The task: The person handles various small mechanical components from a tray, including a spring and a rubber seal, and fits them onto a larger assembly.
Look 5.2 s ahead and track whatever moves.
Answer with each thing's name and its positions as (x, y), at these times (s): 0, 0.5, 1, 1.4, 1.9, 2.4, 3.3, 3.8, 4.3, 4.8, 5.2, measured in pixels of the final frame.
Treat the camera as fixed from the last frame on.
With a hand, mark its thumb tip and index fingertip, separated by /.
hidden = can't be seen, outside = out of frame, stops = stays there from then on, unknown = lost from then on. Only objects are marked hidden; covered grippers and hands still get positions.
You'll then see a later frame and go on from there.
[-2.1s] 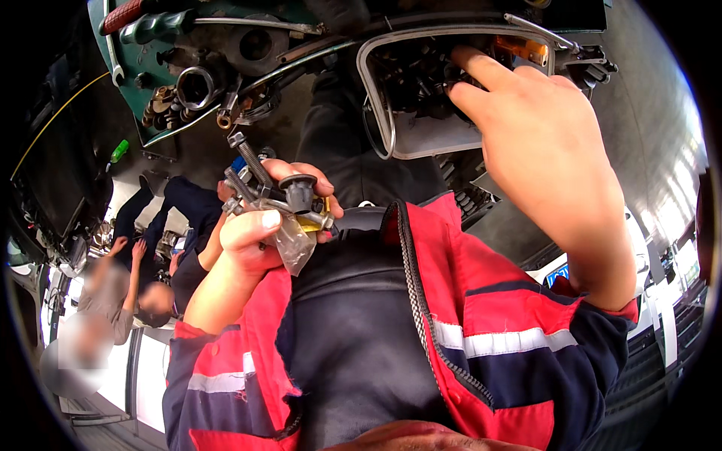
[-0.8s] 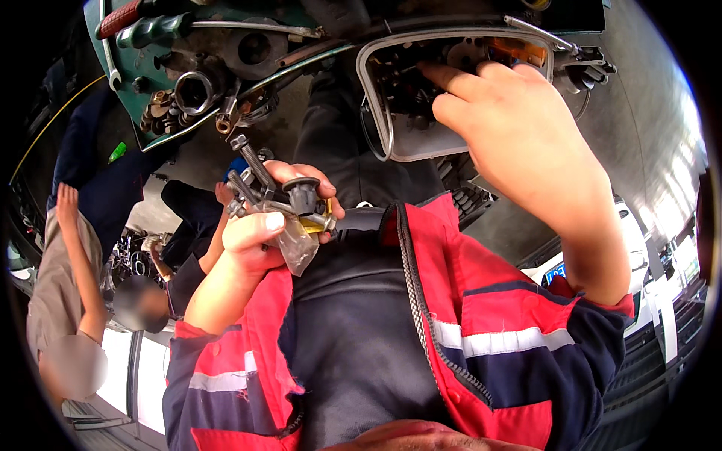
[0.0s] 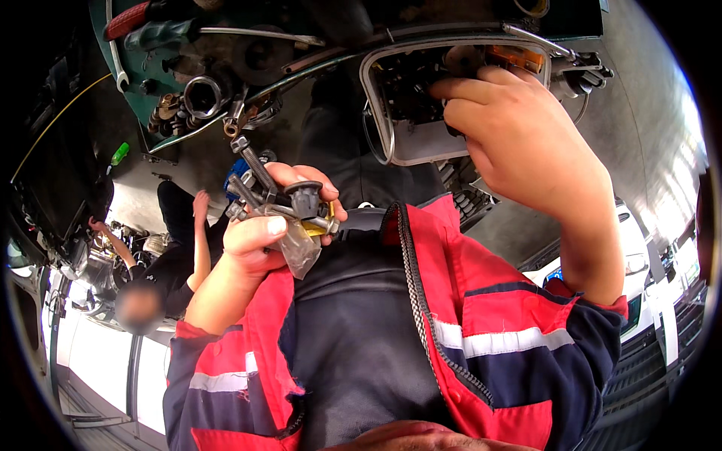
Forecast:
bunch of long bolts and small parts with a clear plastic bag: (283, 207) (301, 212) (295, 209) (297, 210) (327, 209) (286, 171) (358, 115) (349, 101) (372, 115) (395, 105) (409, 133)
cream oval plastic clip: hidden hidden hidden hidden hidden hidden (395, 88) (406, 87) (409, 95) (447, 64) (485, 73)
left hand: (271, 226)/(298, 178) (281, 231)/(307, 180) (275, 228)/(299, 175) (276, 232)/(301, 178) (315, 206)/(350, 139) (375, 108)/(394, 81) (353, 21)/(414, 19) (334, 32)/(413, 9) (320, 42)/(418, 17) (329, 39)/(429, 5) (335, 45)/(428, 15)
right hand: (483, 133)/(463, 122) (465, 111)/(436, 90) (430, 143)/(430, 120) (421, 123)/(415, 84) (547, 156)/(536, 108) (337, 184)/(361, 50) (443, 77)/(399, 24) (387, 131)/(380, 31) (407, 121)/(435, 67) (462, 74)/(455, 57) (534, 99)/(483, 58)

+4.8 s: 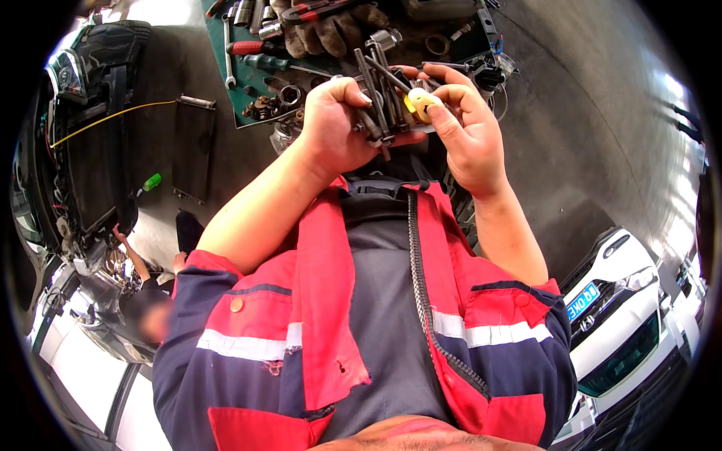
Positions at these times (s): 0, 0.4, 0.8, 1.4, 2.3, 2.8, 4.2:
bunch of long bolts and small parts with a clear plastic bag: (384, 99) (385, 102) (380, 101) (395, 100) (406, 94) (414, 92) (414, 92)
cream oval plastic clip: (423, 104) (437, 100) (444, 93) (451, 82) (447, 88) (462, 94) hidden
left hand: (358, 89)/(413, 71) (361, 93)/(412, 77) (357, 96)/(408, 77) (373, 93)/(413, 77) (380, 79)/(402, 64) (381, 85)/(387, 72) (358, 175)/(364, 170)
right hand: (431, 108)/(428, 100) (462, 105)/(437, 94) (474, 93)/(436, 71) (471, 83)/(449, 80) (459, 90)/(452, 88) (474, 96)/(468, 92) (390, 124)/(396, 114)

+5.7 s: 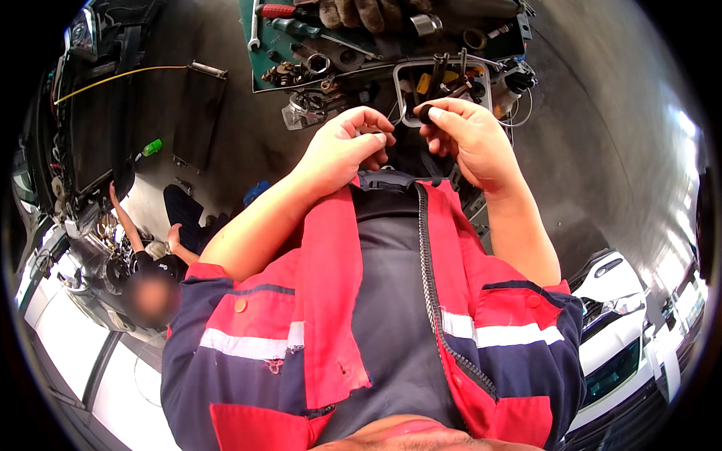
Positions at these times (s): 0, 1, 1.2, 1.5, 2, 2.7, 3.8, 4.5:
cream oval plastic clip: hidden hidden hidden hidden hidden (144, 267) (112, 231) (108, 239)
small black rubber grommet: (426, 114) (426, 142) (421, 150) (386, 170) (216, 214) (137, 254) (105, 222) (104, 234)
left hand: (382, 136)/(388, 129) (404, 144)/(423, 132) (398, 152)/(417, 137) (370, 180)/(377, 163) (216, 226)/(218, 216) (138, 269)/(137, 256) (112, 238)/(112, 226) (107, 242)/(107, 234)
right hand: (433, 110)/(419, 111) (436, 159)/(437, 142) (431, 169)/(434, 152) (398, 184)/(394, 167) (221, 212)/(217, 206) (132, 251)/(136, 252) (103, 219)/(105, 223) (100, 232)/(103, 232)

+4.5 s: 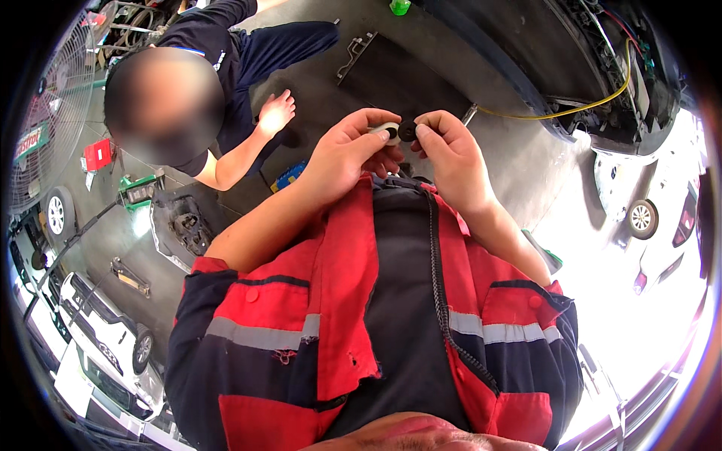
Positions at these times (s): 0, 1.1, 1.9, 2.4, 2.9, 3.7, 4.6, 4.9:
cream oval plastic clip: (386, 133) (429, 185) (452, 204) (441, 206) (431, 196) (371, 118) hidden hidden
small black rubber grommet: (407, 131) (435, 185) (462, 204) (452, 208) (442, 199) hidden hidden hidden
left hand: (382, 132)/(397, 123) (432, 189)/(438, 176) (458, 210)/(467, 196) (449, 207)/(454, 201) (440, 197)/(442, 193) (372, 118)/(372, 118) (301, 182)/(300, 184) (317, 193)/(316, 195)
right hand: (421, 128)/(414, 133) (471, 196)/(470, 186) (471, 215)/(465, 198) (458, 221)/(453, 206) (447, 212)/(442, 190) (449, 175)/(443, 178) (456, 197)/(456, 190) (460, 173)/(457, 175)

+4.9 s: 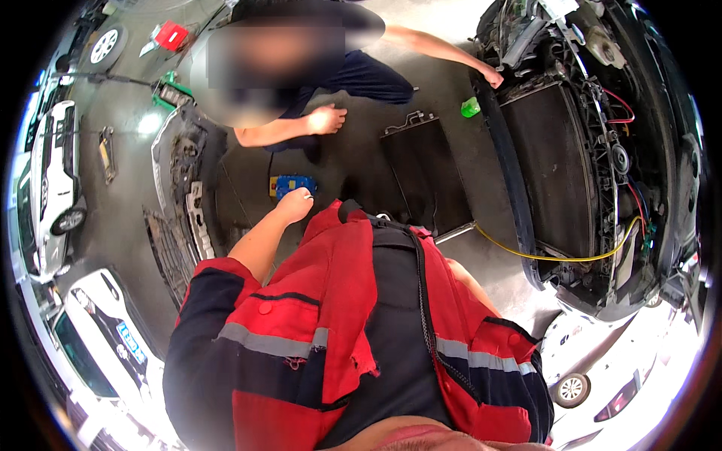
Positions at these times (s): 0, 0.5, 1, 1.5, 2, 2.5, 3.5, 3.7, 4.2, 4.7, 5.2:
dirty brown work glove with blue cuff: hidden hidden hidden hidden (315, 434) (315, 434) (315, 434) (315, 434) (315, 437) (321, 447) (329, 450)
left hand: (311, 201)/(309, 202) (321, 275)/(319, 275) (317, 312)/(314, 310) (303, 343)/(301, 341) (343, 349)/(341, 346) (380, 365)/(381, 361) (280, 421)/(276, 421) (288, 440)/(286, 437) (317, 429)/(314, 432) (324, 439)/(318, 440) (306, 422)/(303, 424)
right hand: (433, 259)/(428, 261) (447, 265)/(441, 267) (423, 263)/(428, 263) (390, 270)/(409, 264) (348, 224)/(362, 215) (320, 244)/(323, 233) (345, 277)/(348, 263) (348, 274)/(357, 264) (321, 321)/(319, 313) (318, 313)/(317, 303) (320, 323)/(320, 312)

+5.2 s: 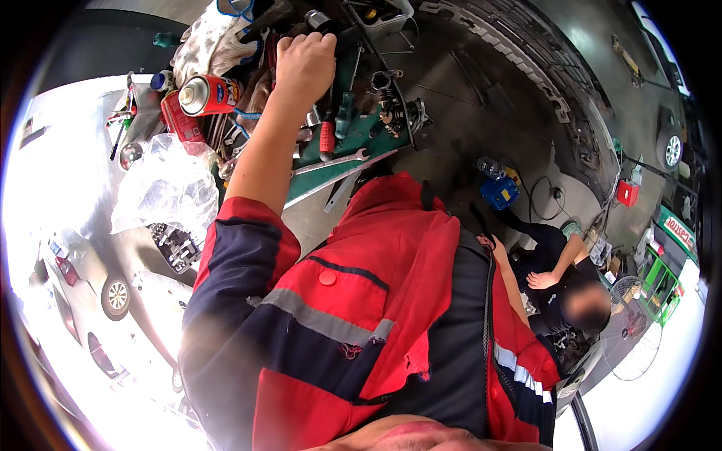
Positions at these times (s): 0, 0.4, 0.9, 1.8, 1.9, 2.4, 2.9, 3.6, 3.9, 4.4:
small black rubber grommet: hidden hidden hidden hidden hidden hidden hidden (512, 243) (532, 297) (522, 329)
green-handled screwdriver: (347, 99) (347, 99) (347, 99) (321, 89) (330, 101) (351, 119) (349, 92) (349, 92) (349, 92) hidden
left hand: (333, 57)/(331, 43) (322, 50)/(315, 42) (360, 73)/(346, 69) (325, 70)/(317, 69) (332, 69)/(324, 70) (352, 90)/(339, 87) (375, 141)/(377, 130) (509, 241)/(513, 240) (526, 297)/(531, 288) (489, 273)/(485, 263)
right hand: (480, 237)/(481, 234) (476, 240)/(477, 238) (477, 239)/(477, 239) (475, 237)/(473, 237) (473, 238)/(471, 239) (473, 240)/(472, 242) (472, 239)/(472, 236) (510, 260)/(537, 240) (523, 303)/(546, 302) (519, 333)/(526, 326)

